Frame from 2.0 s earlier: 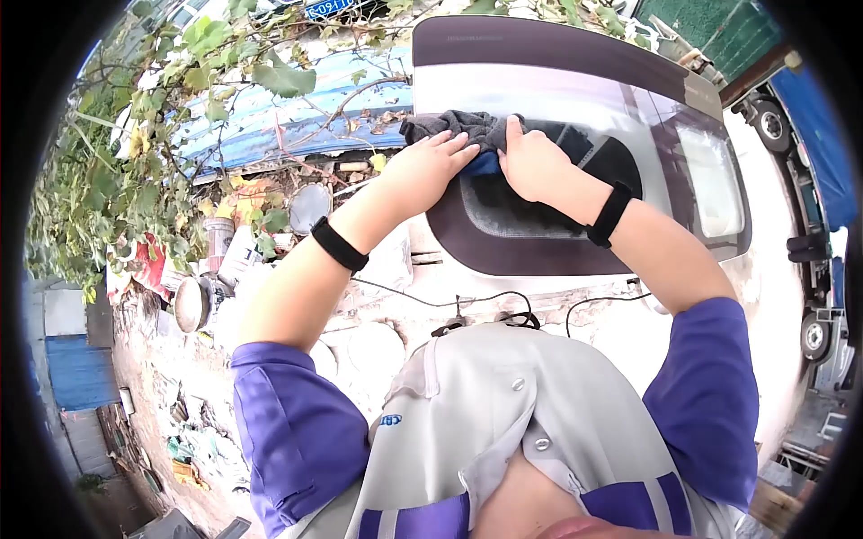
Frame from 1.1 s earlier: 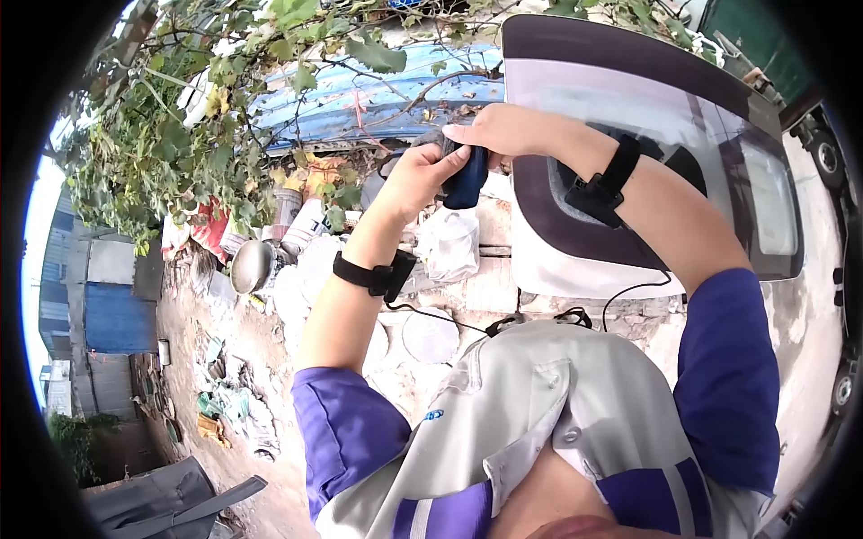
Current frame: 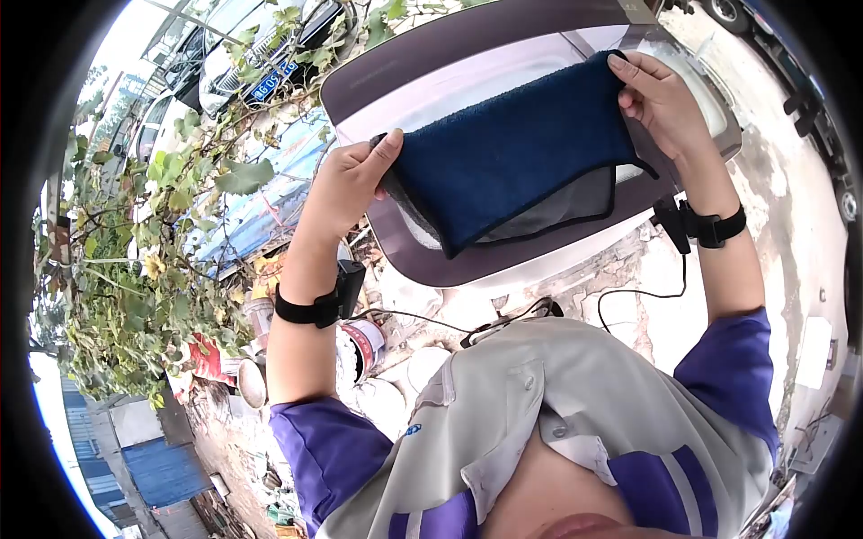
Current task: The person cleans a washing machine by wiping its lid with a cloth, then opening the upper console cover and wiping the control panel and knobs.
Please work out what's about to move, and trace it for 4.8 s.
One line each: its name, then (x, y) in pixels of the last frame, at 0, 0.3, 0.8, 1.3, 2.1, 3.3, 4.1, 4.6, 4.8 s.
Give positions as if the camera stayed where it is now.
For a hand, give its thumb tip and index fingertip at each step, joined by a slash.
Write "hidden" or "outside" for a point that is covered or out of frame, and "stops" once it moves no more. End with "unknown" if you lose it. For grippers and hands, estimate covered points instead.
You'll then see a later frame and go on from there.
blue and gray cloth: (510, 159) (508, 180) (604, 168) (474, 156) (389, 136) (335, 115) (375, 251) (390, 248) (402, 266)
left hand: (398, 134)/(380, 182) (453, 196)/(441, 191) (571, 230)/(581, 187) (467, 235)/(459, 192) (370, 186)/(379, 173) (342, 146)/(337, 146) (394, 285)/(377, 272) (402, 270)/(392, 272) (427, 291)/(411, 288)
right hand: (613, 61)/(606, 66) (548, 184)/(547, 155) (601, 202)/(608, 149) (493, 179)/(482, 126) (405, 133)/(391, 122) (339, 102)/(318, 108) (376, 229)/(367, 233) (393, 239)/(378, 239) (406, 265)/(390, 262)

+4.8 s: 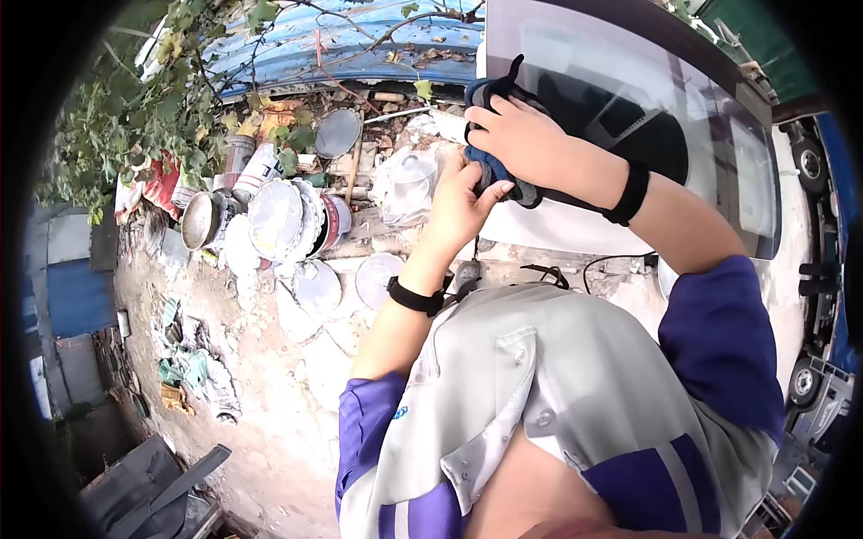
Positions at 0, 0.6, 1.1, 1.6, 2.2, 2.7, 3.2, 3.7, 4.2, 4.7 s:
blue and gray cloth: (496, 148) (602, 205) (698, 263) (693, 267) (586, 251) (583, 228) (489, 175) (464, 104) (465, 131) (483, 129)
left hand: (509, 188)/(490, 176) (587, 252)/(586, 236) (660, 282)/(661, 271) (667, 278)/(667, 274) (503, 235)/(523, 232) (572, 248)/(565, 213) (490, 210)/(500, 179) (483, 111)/(481, 93) (462, 151)/(484, 115) (478, 133)/(479, 113)
right hand: (499, 151)/(483, 138) (604, 254)/(599, 243) (703, 279)/(701, 270) (699, 274)/(716, 262) (619, 272)/(626, 260) (606, 262)/(597, 250) (499, 216)/(479, 199) (454, 151)/(446, 107) (477, 138)/(470, 99) (492, 168)/(501, 119)

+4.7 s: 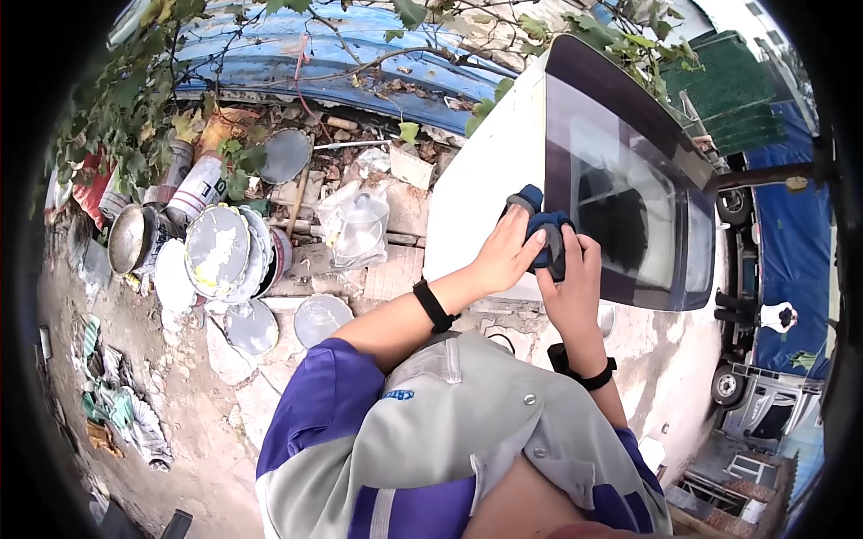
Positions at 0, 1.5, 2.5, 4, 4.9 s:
blue and gray cloth: (542, 229) (539, 112) (549, 84) (550, 76) (547, 73)
left hand: (542, 235)/(533, 207) (534, 104)/(528, 111) (553, 63)/(539, 69) (556, 72)/(546, 70) (544, 65)/(542, 60)
right hand: (543, 266)/(566, 227) (548, 138)/(537, 104) (555, 109)/(556, 74) (560, 97)/(565, 80) (567, 98)/(560, 80)

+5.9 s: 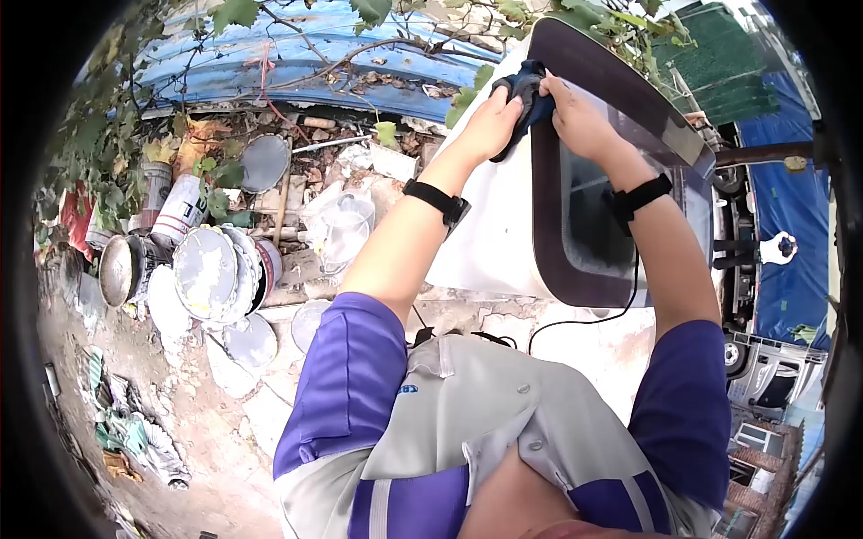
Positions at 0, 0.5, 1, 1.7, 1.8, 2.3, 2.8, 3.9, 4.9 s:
blue and gray cloth: (526, 97) (540, 235) (572, 311) (626, 346) (618, 345) (569, 272) (574, 262) (573, 186) (650, 300)
left hand: (517, 99)/(510, 106) (527, 244)/(526, 211) (566, 319)/(559, 300) (629, 342)/(619, 330) (622, 334)/(608, 321) (568, 235)/(530, 224) (567, 297)/(573, 266) (562, 217)/(565, 191) (631, 312)/(646, 309)
right hand: (558, 113)/(541, 85) (576, 263)/(562, 248) (596, 316)/(595, 309) (643, 336)/(652, 327) (642, 333)/(653, 321) (614, 261)/(623, 252) (569, 286)/(594, 246) (579, 210)/(578, 171) (651, 311)/(658, 302)

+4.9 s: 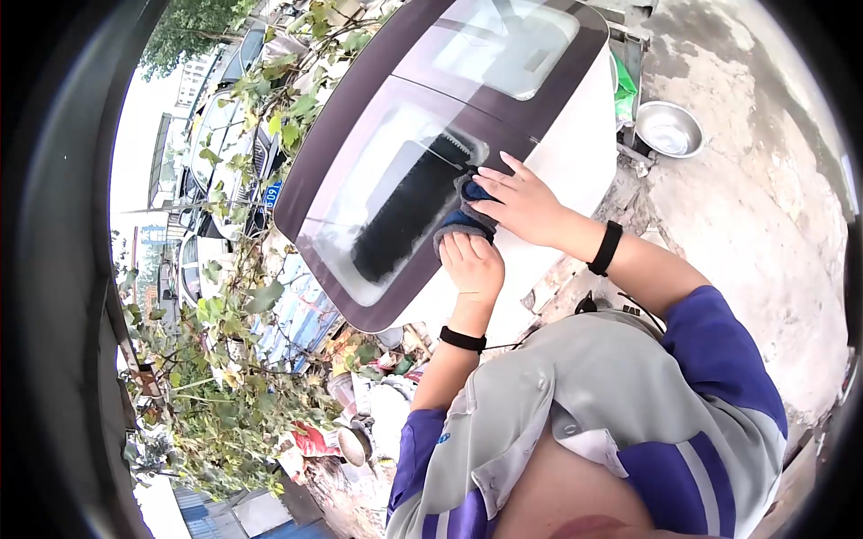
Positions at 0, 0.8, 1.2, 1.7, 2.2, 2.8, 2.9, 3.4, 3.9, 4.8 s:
blue and gray cloth: (468, 216) (457, 246) (490, 198) (549, 134) (447, 254) (507, 204) (469, 220) (366, 301) (307, 231) (294, 212)
left hand: (483, 239)/(473, 230) (469, 265)/(455, 257) (500, 218)/(487, 199) (553, 168)/(548, 142) (470, 275)/(447, 264) (504, 238)/(493, 216) (465, 249)/(453, 231) (360, 313)/(355, 315) (299, 247)/(295, 242) (278, 226)/(284, 229)
right hand: (494, 212)/(477, 203) (488, 238)/(462, 233) (515, 192)/(492, 187) (579, 155)/(563, 121) (471, 249)/(440, 239) (529, 214)/(519, 187) (482, 231)/(480, 194) (383, 316)/(346, 291) (311, 263)/(301, 241) (302, 238)/(280, 229)

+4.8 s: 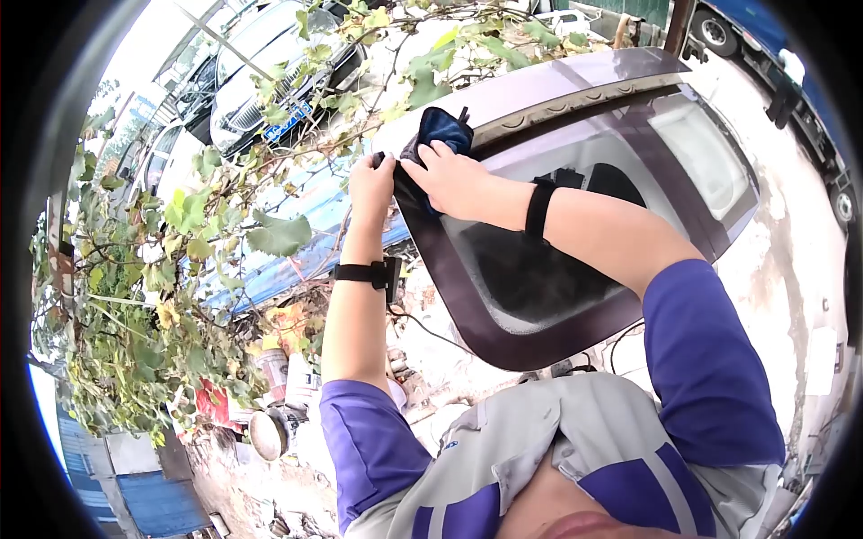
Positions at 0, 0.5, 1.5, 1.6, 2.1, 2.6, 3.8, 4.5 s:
blue and gray cloth: (434, 151) (390, 99) (431, 176) (419, 167) (403, 141) (412, 138) (418, 148) (405, 146)
dark purple hinged console cover: (553, 89) (542, 50) (501, 59) stops
left hand: (390, 154)/(386, 161) (348, 95)/(349, 99) (425, 195)/(412, 179) (409, 185)/(399, 168) (393, 168)/(378, 163) (402, 178)/(388, 181) (405, 175)/(387, 171) (400, 172)/(390, 181)
right hand: (433, 191)/(409, 159) (393, 111)/(378, 97) (443, 188)/(417, 162) (429, 176)/(404, 153) (402, 155)/(382, 137) (416, 156)/(396, 137) (427, 178)/(413, 147) (413, 159)/(388, 152)

